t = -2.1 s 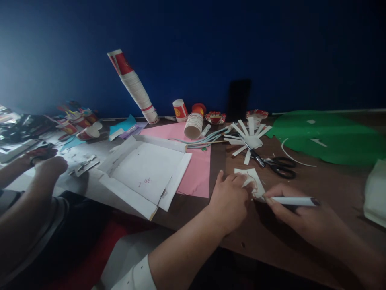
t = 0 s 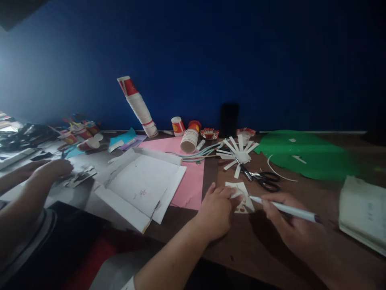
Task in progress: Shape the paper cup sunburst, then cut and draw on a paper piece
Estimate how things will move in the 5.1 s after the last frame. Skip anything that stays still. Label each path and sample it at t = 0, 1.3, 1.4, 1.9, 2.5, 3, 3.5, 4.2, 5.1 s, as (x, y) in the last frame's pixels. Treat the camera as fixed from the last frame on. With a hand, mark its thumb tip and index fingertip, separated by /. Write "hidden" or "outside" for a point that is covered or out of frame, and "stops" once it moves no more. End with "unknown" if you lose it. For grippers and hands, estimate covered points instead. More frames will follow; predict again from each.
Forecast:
white marker pen: (286, 209) (279, 224) (278, 225) (280, 225) (284, 221) (290, 217) (279, 219) (276, 220) (276, 220)
right hand: (265, 205)/(263, 205) (257, 216)/(255, 219) (256, 217)/(254, 220) (257, 217)/(255, 220) (259, 215)/(257, 216) (264, 207)/(263, 210) (258, 214)/(257, 218) stops

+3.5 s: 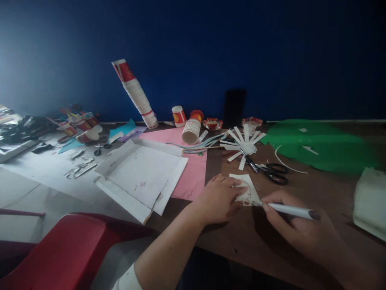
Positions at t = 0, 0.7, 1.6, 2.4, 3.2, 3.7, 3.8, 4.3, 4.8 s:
white marker pen: (289, 210) (285, 211) (284, 211) (286, 212) (281, 208) (295, 206) (294, 206) (294, 206) (283, 207)
right hand: (265, 204)/(263, 208) (263, 203)/(263, 209) (262, 205)/(261, 209) (262, 206)/(260, 207) (258, 201)/(256, 202) (267, 199)/(265, 197) (267, 198)/(265, 197) (267, 199)/(265, 197) (258, 199)/(257, 201)

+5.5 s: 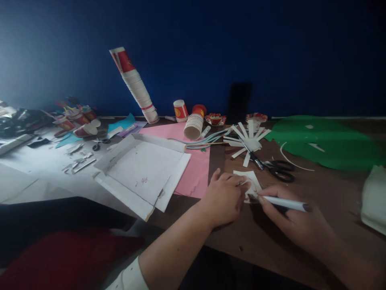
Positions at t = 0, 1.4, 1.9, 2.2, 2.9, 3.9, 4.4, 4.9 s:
white marker pen: (283, 203) (283, 204) (283, 205) (284, 205) (289, 208) (284, 208) stops
right hand: (261, 197)/(259, 200) (259, 198)/(257, 204) (259, 199)/(258, 206) (260, 200)/(259, 206) (260, 201)/(258, 203) (259, 202)/(257, 206) (258, 204)/(255, 206) (257, 205)/(254, 207)

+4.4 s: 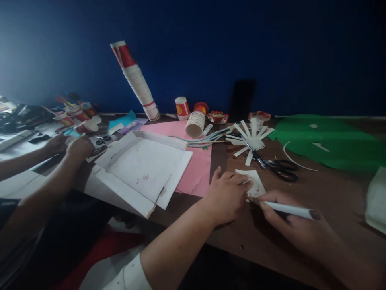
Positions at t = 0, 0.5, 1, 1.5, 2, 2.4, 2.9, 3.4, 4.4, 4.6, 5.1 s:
white marker pen: (286, 209) (286, 209) (284, 209) (283, 209) (283, 210) (285, 213) (284, 216) (292, 215) (281, 216) stops
right hand: (260, 203)/(257, 205) (260, 204)/(256, 206) (257, 204)/(254, 204) (258, 205)/(253, 205) (259, 205)/(254, 205) (260, 206)/(255, 207) (260, 208)/(255, 208) (262, 206)/(257, 202) (258, 210)/(252, 202) (259, 211)/(251, 203) (258, 207)/(250, 201)

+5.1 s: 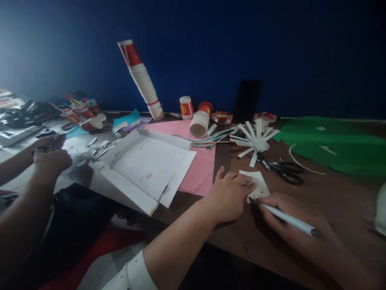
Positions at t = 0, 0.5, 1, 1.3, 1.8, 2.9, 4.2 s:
white marker pen: (286, 217) (287, 217) (293, 214) (291, 214) (285, 234) (286, 217) (285, 213)
right hand: (262, 209)/(254, 202) (263, 208)/(257, 204) (266, 203)/(262, 200) (263, 205)/(258, 201) (262, 219)/(254, 210) (261, 208)/(255, 204) (262, 204)/(257, 202)

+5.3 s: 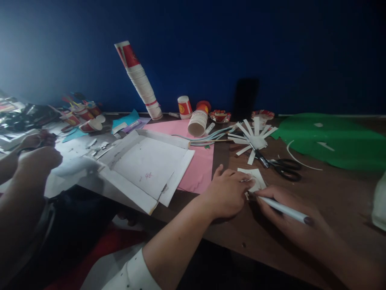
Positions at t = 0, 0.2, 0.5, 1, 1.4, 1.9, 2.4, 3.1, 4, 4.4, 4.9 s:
left hand: (243, 191)/(255, 184) (239, 192)/(255, 185) (235, 194)/(255, 185) (236, 194)/(254, 184) (236, 195)/(254, 185) (235, 196)/(254, 184) (237, 195)/(255, 184) (234, 197)/(254, 186) (247, 218)/(246, 196) (254, 218)/(250, 195) (250, 214)/(246, 192)
right hand: (258, 199)/(253, 199) (258, 200)/(253, 199) (258, 201)/(251, 198) (258, 202)/(250, 197) (255, 202)/(247, 195) (254, 202)/(243, 190) (264, 201)/(256, 195) (269, 202)/(256, 186) (264, 199)/(253, 187) stops

